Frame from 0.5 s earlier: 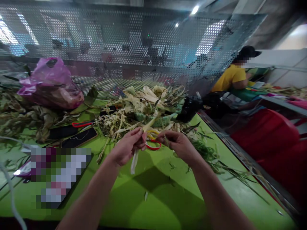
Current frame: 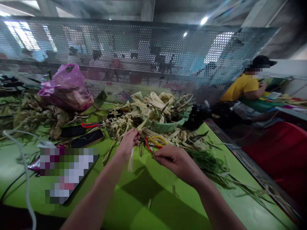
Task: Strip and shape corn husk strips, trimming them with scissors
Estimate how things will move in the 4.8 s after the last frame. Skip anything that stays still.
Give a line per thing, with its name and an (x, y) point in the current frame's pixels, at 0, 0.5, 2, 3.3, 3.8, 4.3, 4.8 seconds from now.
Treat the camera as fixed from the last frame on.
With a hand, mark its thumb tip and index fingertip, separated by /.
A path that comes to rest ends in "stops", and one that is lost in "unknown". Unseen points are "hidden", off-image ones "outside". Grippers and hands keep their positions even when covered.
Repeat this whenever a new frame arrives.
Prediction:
pale corn husk strip bundle: (136, 135) (138, 133) (157, 144) (144, 140) (154, 143) (154, 144) (162, 148)
left hand: (140, 130)/(140, 135) (141, 130)/(143, 135) (155, 148)/(157, 153) (148, 134)/(147, 136) (153, 139)/(153, 142) (152, 142)/(154, 144) (155, 144)/(154, 147)
right hand: (156, 157)/(154, 161) (172, 142)/(169, 133) (163, 146)/(160, 146) (169, 142)/(167, 130) (157, 145)/(155, 146) (159, 147)/(156, 148) (161, 146)/(161, 148)

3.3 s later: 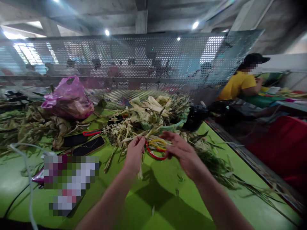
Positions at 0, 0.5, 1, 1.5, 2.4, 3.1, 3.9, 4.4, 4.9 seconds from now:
pale corn husk strip bundle: (143, 144) (153, 148) (153, 148) (161, 152) (128, 146) (157, 143) (158, 147) (161, 149) (162, 150)
left hand: (146, 138)/(146, 140) (152, 143)/(153, 146) (151, 146)/(154, 148) (154, 149)/(153, 151) (129, 130)/(128, 133) (152, 144)/(154, 143) (153, 144)/(156, 149) (156, 155)/(162, 150) (158, 152)/(160, 151)
right hand: (167, 145)/(164, 133) (156, 149)/(154, 150) (158, 151)/(155, 152) (160, 149)/(160, 151) (175, 144)/(174, 139) (157, 148)/(155, 147) (164, 144)/(160, 141) (162, 146)/(162, 152) (161, 147)/(164, 155)

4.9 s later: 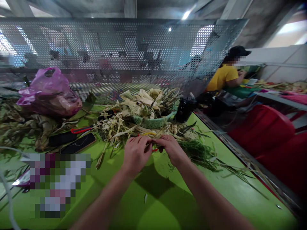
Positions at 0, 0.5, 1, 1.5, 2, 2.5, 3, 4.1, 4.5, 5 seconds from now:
pale corn husk strip bundle: (153, 142) (144, 153) (138, 165) (147, 172) (147, 169) (146, 165) (146, 164) (145, 167) (144, 160) (142, 156)
left hand: (149, 144)/(151, 143) (149, 139)/(147, 138) (146, 141)/(146, 140) (150, 149)/(151, 147) (151, 143)/(148, 143) (149, 141)/(146, 141) (147, 145)/(145, 142) (145, 142)/(147, 140) (147, 139)/(146, 139) (143, 136)/(141, 137)
right hand: (152, 139)/(155, 146) (153, 140)/(157, 147) (151, 146)/(153, 148) (151, 141)/(153, 144) (157, 134)/(156, 132) (152, 142)/(151, 144) (151, 144)/(148, 142) (152, 144)/(148, 143) (155, 143)/(154, 142) (152, 139)/(151, 135)

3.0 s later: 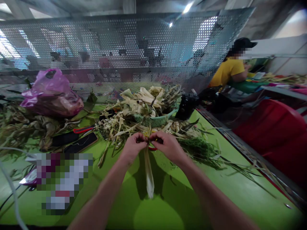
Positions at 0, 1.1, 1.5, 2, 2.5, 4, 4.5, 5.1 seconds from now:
pale corn husk strip bundle: (148, 162) (147, 166) (145, 158) (144, 154) (145, 154) (145, 163) (140, 159) (140, 158)
left hand: (148, 144)/(146, 141) (146, 141)/(148, 139) (148, 138)/(147, 137) (144, 135)/(142, 136) (146, 136)/(143, 138) (151, 140)/(149, 140) (148, 138)/(148, 138) (147, 141)/(145, 136)
right hand: (152, 142)/(149, 140) (153, 142)/(149, 142) (156, 142)/(155, 141) (153, 138)/(152, 134) (153, 136)/(155, 139) (154, 142)/(147, 130) (152, 140)/(149, 139) (152, 138)/(152, 140)

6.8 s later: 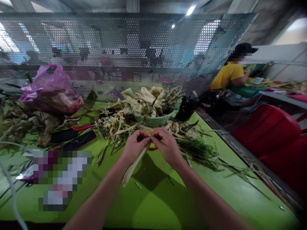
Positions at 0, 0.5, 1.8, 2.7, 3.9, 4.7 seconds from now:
pale corn husk strip bundle: (139, 158) (139, 155) (143, 153) (141, 148) (124, 138) (120, 136)
red and yellow scissors: (152, 143) (152, 143) (152, 143) (152, 143) (152, 143) (167, 141)
left hand: (151, 139)/(148, 137) (146, 134)/(145, 135) (150, 137)/(148, 138) (147, 136)/(146, 136) (128, 125)/(127, 125) (121, 123)/(120, 123)
right hand: (153, 137)/(152, 138) (154, 135)/(154, 137) (152, 136)/(150, 135) (151, 139)/(147, 138) (182, 140)/(178, 139) (183, 148)/(171, 136)

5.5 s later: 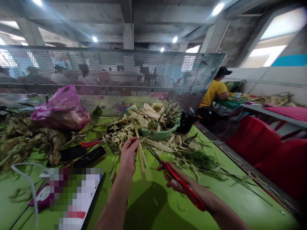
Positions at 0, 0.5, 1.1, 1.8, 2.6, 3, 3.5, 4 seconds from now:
pale corn husk strip bundle: (141, 151) (144, 151) (145, 151) (148, 152) (153, 152) (151, 145) (151, 133) (150, 130)
red and yellow scissors: (171, 171) (165, 167) (165, 165) (165, 164) (178, 162) stops
left hand: (139, 140)/(137, 139) (143, 141)/(140, 140) (144, 142)/(141, 140) (147, 143)/(145, 142) (146, 142)/(141, 143) (137, 138)/(130, 131) (147, 142)/(146, 147) (149, 142)/(153, 146)
right hand: (171, 181)/(160, 167) (162, 172)/(155, 164) (162, 168)/(155, 163) (161, 163)/(154, 165) (166, 153)/(161, 150) (170, 152)/(166, 151) (183, 137)/(182, 127) (178, 151)/(175, 150)

